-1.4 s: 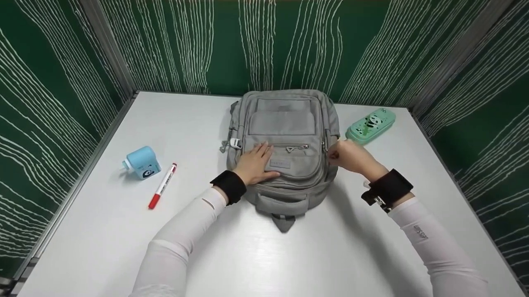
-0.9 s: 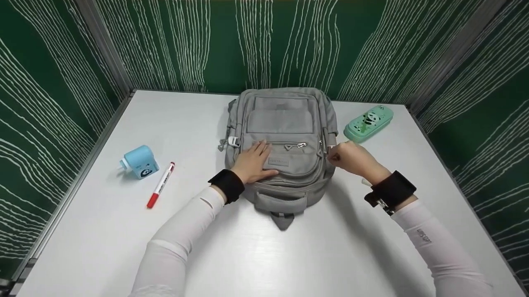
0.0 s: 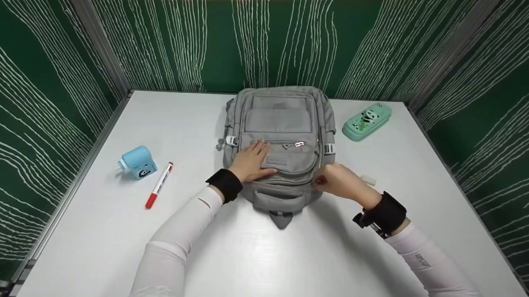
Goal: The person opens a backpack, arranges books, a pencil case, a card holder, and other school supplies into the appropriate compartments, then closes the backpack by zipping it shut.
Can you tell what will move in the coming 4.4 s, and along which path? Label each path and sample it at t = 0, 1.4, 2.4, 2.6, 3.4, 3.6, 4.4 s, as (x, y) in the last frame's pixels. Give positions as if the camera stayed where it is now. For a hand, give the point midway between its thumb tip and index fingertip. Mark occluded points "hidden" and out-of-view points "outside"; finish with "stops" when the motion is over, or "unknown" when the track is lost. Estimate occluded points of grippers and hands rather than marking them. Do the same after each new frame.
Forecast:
gray backpack: (279, 148) (279, 146) (275, 137) (275, 137) (276, 137) (276, 136) (272, 134)
left hand: (284, 155) (262, 173) (286, 175) (288, 179) (259, 159) (259, 156) (274, 159)
right hand: (332, 184) (322, 184) (319, 177) (315, 179) (318, 178) (318, 178) (328, 175)

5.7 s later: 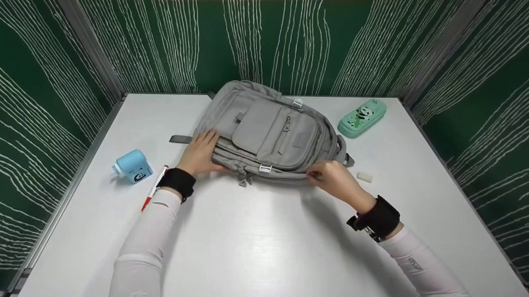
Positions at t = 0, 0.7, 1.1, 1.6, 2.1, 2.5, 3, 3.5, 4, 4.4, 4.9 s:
left hand: (235, 151) (237, 160) (243, 167) (245, 169) (244, 165) (247, 165) (237, 163) (237, 171) (237, 172) (239, 172) (246, 171)
right hand: (319, 174) (322, 171) (325, 169) (325, 175) (307, 171) (295, 165) (293, 163) (284, 166) (265, 174) (283, 166) (313, 164)

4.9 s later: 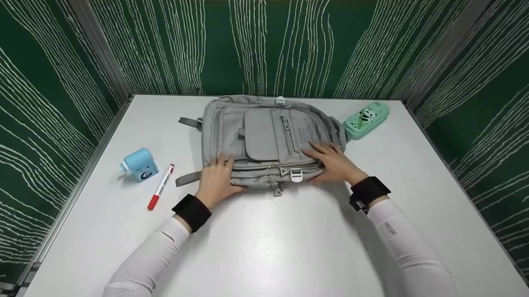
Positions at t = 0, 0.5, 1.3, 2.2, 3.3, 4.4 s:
left hand: (250, 171) (240, 160) (273, 170) (264, 147) (267, 149) (268, 158)
right hand: (316, 165) (308, 174) (322, 151) (310, 174) (302, 173) (309, 155)

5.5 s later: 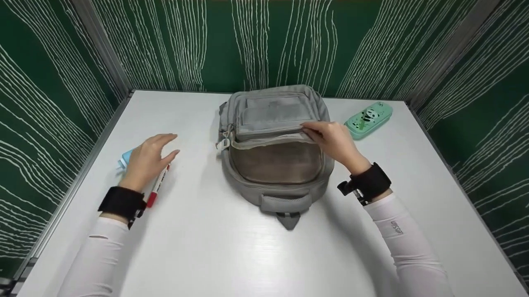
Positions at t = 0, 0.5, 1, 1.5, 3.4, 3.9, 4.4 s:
blue panda pencil sharpener: (127, 160) (140, 162) (144, 160) (196, 163) (266, 146) (261, 145) (266, 146)
left hand: (188, 142) (147, 155) (152, 154) (205, 157) (263, 133) (267, 135) (267, 131)

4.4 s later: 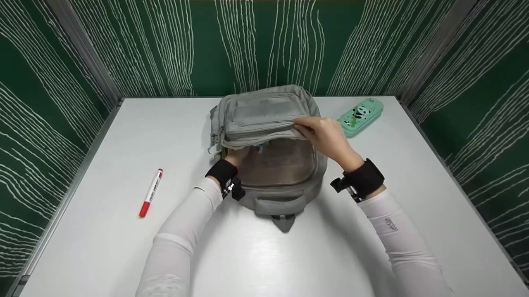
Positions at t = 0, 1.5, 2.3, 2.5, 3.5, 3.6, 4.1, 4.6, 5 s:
green panda pencil case: (360, 117) (360, 117) (360, 117) (360, 117) (359, 125) (361, 129) (365, 132) (366, 133) (366, 137)
left hand: (261, 133) (258, 146) (261, 147) (262, 146) (262, 145) (262, 145) (261, 146) (261, 145) (261, 140)
right hand: (304, 123) (305, 140) (323, 134) (340, 125) (354, 138) (357, 144) (369, 136) (372, 139) (373, 145)

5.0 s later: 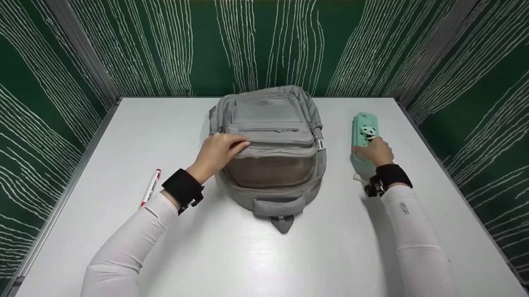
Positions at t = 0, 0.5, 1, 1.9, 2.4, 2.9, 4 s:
green panda pencil case: (365, 138) (353, 138) (339, 169) (291, 156) (283, 152) (289, 160) hidden
left hand: (260, 141) (259, 137) (259, 132) (259, 130) (259, 131) (259, 138) (241, 146)
right hand: (372, 146) (369, 148) (360, 178) (303, 150) (293, 141) (331, 143) (301, 164)

